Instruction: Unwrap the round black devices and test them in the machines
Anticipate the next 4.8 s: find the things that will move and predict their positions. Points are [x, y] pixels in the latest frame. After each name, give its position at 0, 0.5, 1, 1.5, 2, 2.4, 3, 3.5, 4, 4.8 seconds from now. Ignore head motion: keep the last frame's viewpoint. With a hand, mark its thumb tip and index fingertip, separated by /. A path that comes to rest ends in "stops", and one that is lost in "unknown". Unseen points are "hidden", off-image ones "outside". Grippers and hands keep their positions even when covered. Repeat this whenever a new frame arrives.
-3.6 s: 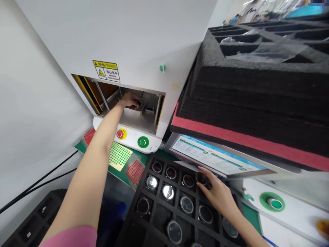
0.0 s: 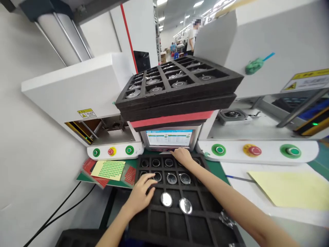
round black smartwatch: [166, 200] [168, 198] [191, 199] [204, 209] [206, 208] [209, 214] [212, 213] [184, 190] [184, 192] [188, 191]
clear protective film: hidden hidden [220, 183] [220, 183] [220, 183] [220, 183] [220, 183] [218, 189] [210, 200] [189, 202]
left hand: [151, 187]/[157, 183] [165, 203]/[174, 198] [187, 193]/[194, 196] [205, 217]/[211, 206] [206, 219]/[214, 210] [210, 226]/[218, 219] [207, 228]/[220, 213] [185, 191]/[185, 193] [191, 196]/[192, 196] [184, 196]/[196, 200]
right hand: [170, 153]/[171, 149] [173, 154]/[177, 151] [225, 201]/[221, 203] [213, 217]/[214, 215] [214, 218]/[216, 216] [220, 226]/[223, 231] [224, 227]/[222, 227] [220, 185]/[229, 182] [217, 202]/[225, 196] [198, 205]/[208, 198]

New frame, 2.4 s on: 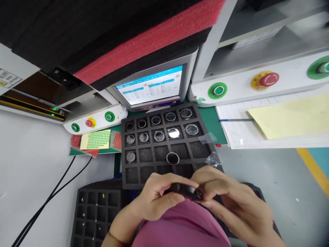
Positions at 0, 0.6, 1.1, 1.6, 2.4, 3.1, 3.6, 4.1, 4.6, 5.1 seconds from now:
round black smartwatch: [186, 191] [189, 193] [158, 160] [155, 166] [161, 163] [162, 166] [148, 166] [142, 157] [145, 155] [145, 155]
clear protective film: [207, 138] [207, 138] [204, 140] [191, 169] [165, 173] [164, 168] [149, 167] [142, 157] [145, 156] [145, 156]
left hand: [187, 199]/[199, 186] [183, 198]/[202, 185] [162, 158]/[164, 157] [168, 163]/[172, 160] [162, 163]/[177, 162] [171, 166]/[177, 162] [153, 164]/[156, 163] [144, 160]/[148, 158] [178, 164]/[176, 156] [169, 155]/[173, 160]
right hand: [199, 196]/[203, 204] [204, 193]/[202, 198] [207, 135]/[219, 129] [199, 166]/[212, 155] [179, 168]/[191, 157] [180, 167]/[193, 158] [190, 158]/[199, 154] [201, 167]/[212, 161] [210, 168]/[219, 161] [193, 169]/[202, 162]

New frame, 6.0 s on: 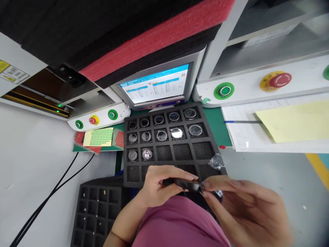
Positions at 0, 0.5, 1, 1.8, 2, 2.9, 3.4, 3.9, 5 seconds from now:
round black smartwatch: [185, 184] [189, 187] [192, 185] [175, 157] [155, 150] [178, 163] [177, 161] [183, 162] [184, 164]
clear protective film: [216, 162] [216, 162] [216, 162] [216, 162] [216, 162] [201, 164] [211, 164] [195, 170] [191, 167]
left hand: [188, 188]/[197, 180] [193, 193]/[201, 185] [194, 193]/[201, 183] [173, 158]/[173, 156] [161, 149]/[156, 149] [200, 173]/[184, 165] [190, 164]/[185, 164] [193, 165]/[186, 162] [191, 167]/[192, 162]
right hand: [206, 194]/[236, 183] [208, 193]/[236, 181] [212, 194]/[228, 198] [205, 186]/[216, 197] [232, 161]/[251, 159] [211, 162]/[226, 155] [224, 166]/[253, 162] [205, 168]/[220, 160] [199, 169]/[217, 162]

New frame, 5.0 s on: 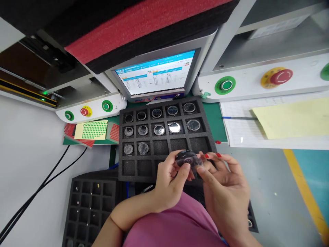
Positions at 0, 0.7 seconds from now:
round black smartwatch: [187, 160] [155, 150]
clear protective film: [192, 163] [157, 150]
left hand: [191, 163]/[191, 157] [156, 153]/[159, 149]
right hand: [199, 164]/[218, 157] [205, 167]/[231, 160]

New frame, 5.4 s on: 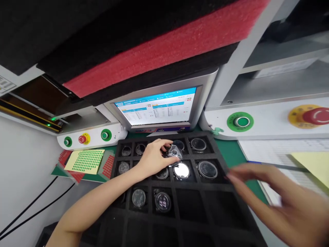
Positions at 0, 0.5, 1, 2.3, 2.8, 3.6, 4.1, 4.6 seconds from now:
clear protective film: [175, 152] [178, 153] hidden hidden outside [249, 190] [237, 189] [237, 189]
left hand: [178, 159]/[174, 145] [180, 159]/[181, 147] [181, 159]/[181, 150] unknown

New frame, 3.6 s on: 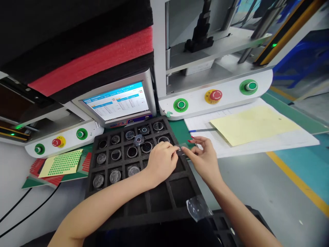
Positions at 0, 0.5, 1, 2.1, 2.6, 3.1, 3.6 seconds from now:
round black smartwatch: [139, 140] [139, 140] [139, 139] [156, 220] [155, 198] [160, 202] outside
clear protective film: hidden hidden hidden outside [184, 171] [189, 172] [189, 172]
left hand: [174, 152]/[181, 151] [154, 143]/[157, 143] [143, 141]/[139, 136] [147, 209]/[164, 207] [155, 191]/[165, 189] [162, 199]/[169, 198] outside
right hand: [183, 146]/[193, 140] [196, 145]/[205, 135] [221, 168]/[236, 161] outside [186, 171]/[201, 154] [202, 172]/[220, 167] [170, 241]/[186, 228]

